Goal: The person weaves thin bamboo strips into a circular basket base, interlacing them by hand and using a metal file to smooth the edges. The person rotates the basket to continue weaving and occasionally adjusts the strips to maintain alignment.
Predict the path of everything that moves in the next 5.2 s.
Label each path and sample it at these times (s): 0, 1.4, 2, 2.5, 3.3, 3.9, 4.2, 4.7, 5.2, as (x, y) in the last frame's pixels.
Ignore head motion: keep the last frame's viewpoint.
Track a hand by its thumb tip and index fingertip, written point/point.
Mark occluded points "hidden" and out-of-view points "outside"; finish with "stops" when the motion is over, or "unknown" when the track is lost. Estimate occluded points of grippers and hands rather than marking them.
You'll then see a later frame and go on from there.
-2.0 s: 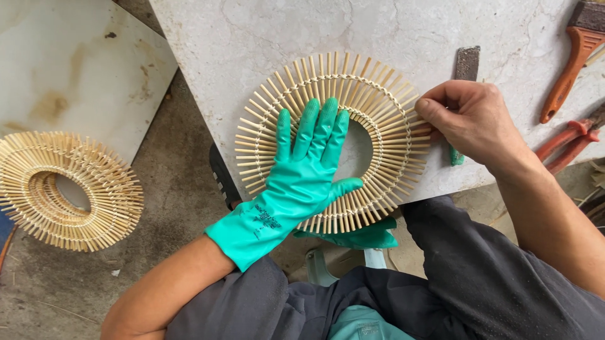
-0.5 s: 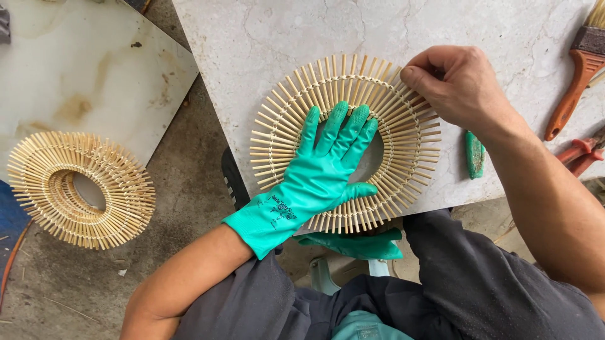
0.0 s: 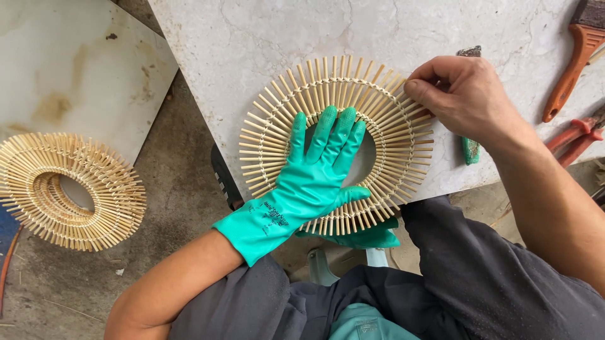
left hand: (369, 193)/(359, 124) (367, 190)/(360, 123) (369, 191)/(363, 124) (362, 192)/(367, 128) (345, 173)/(324, 103) (306, 152)/(245, 89) (300, 149)/(234, 83) (353, 193)/(334, 120) (351, 188)/(338, 116)
right hand: (413, 84)/(411, 84) (417, 93)/(416, 94) (423, 93)/(421, 94) (426, 98)/(424, 102) (418, 93)/(419, 93) (423, 94)/(424, 95) (427, 111)/(431, 116) (425, 126)/(427, 122) (429, 133)/(432, 141)

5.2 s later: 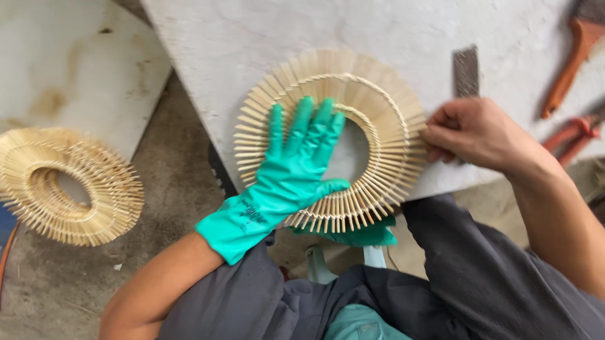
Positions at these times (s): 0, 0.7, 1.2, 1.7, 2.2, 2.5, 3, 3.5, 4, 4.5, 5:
woven bamboo ring: (330, 144) (331, 142) (339, 147) (337, 146) (335, 147) (337, 146) (336, 147) (336, 148) stops
left hand: (347, 184)/(333, 111) (352, 208)/(357, 157) (359, 199)/(366, 132) (361, 193)/(367, 128) (361, 188)/(364, 124) (364, 189)/(364, 122) (362, 189)/(364, 122) (362, 189)/(366, 123) (362, 188)/(367, 123) (353, 194)/(359, 126) (355, 201)/(350, 130)
right hand: (425, 129)/(428, 137) (398, 77)/(400, 72) (422, 91)/(422, 92) (410, 81)/(409, 80) (424, 107)/(423, 109) (422, 103)/(419, 103) (419, 98)/(414, 99) (417, 93)/(414, 91) (416, 90)/(412, 88) (421, 100)/(417, 102) (419, 107)/(416, 106)

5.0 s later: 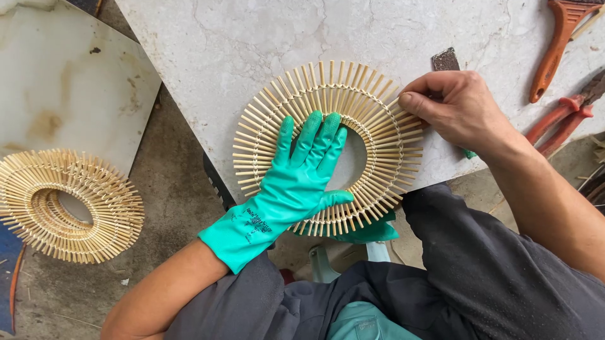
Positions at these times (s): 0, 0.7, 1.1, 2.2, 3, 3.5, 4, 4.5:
woven bamboo ring: (328, 151) (329, 150) (318, 147) (319, 148) (312, 148) stops
left hand: (350, 199)/(339, 128) (340, 190)/(340, 124) (359, 191)/(351, 127) (358, 190)/(351, 126) (359, 182)/(341, 117) stops
right hand: (406, 99)/(403, 99) (408, 103)/(406, 107) (407, 112)/(403, 112) (404, 103)/(401, 106) (405, 122)/(402, 122) (405, 116)/(401, 117) (401, 108)/(397, 106) (396, 107)/(395, 106)

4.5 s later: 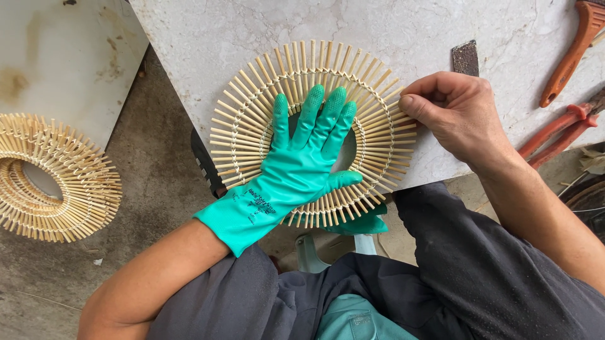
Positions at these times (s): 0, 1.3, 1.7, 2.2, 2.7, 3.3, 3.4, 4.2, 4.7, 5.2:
woven bamboo ring: (313, 137) (319, 137) (318, 130) (316, 111) (301, 111) stops
left hand: (359, 177)/(350, 106) (341, 188)/(323, 113) (340, 180)/(330, 106) (333, 172)/(335, 90) (349, 163)/(336, 90) (347, 166)/(346, 91) (350, 161)/(343, 86) stops
right hand: (407, 100)/(405, 99) (419, 97)/(414, 100) (419, 94)/(413, 96) (420, 95)/(412, 100) (407, 125)/(399, 127) (407, 140)/(401, 144) (405, 148)/(400, 152) (406, 146)/(402, 150) (408, 140)/(405, 145) (412, 131)/(406, 134)

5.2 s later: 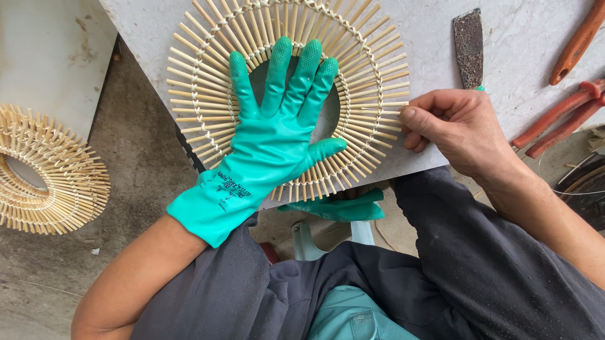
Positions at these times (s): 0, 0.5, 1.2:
left hand: (345, 144)/(331, 62) (345, 144)/(331, 62) (338, 156)/(336, 75)
right hand: (409, 114)/(403, 117) (411, 96)/(404, 96) (405, 119)/(400, 122)

